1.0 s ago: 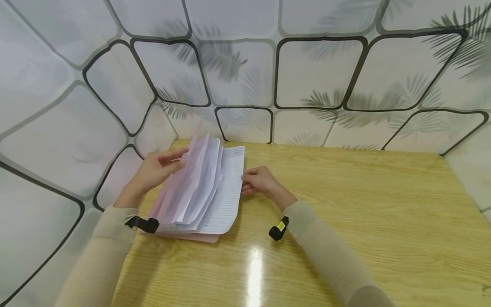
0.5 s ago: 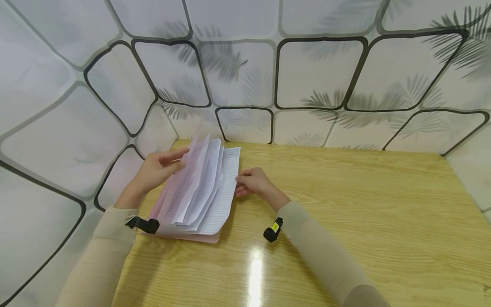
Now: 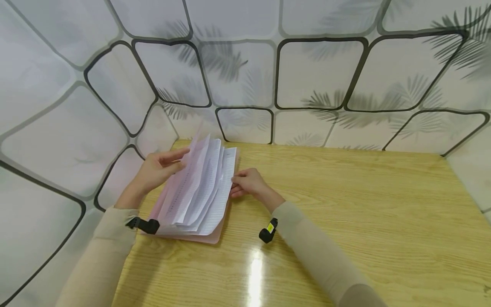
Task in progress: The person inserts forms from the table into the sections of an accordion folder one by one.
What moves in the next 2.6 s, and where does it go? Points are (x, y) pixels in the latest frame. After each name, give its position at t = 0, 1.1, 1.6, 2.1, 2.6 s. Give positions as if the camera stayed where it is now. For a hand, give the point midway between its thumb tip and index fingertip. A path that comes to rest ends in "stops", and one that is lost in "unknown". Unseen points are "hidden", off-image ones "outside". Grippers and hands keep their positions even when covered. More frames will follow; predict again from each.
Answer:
left hand: (187, 157) (187, 158) (188, 158) (188, 159) (200, 166)
right hand: (230, 180) (226, 180) (223, 181) (222, 182) (242, 177)

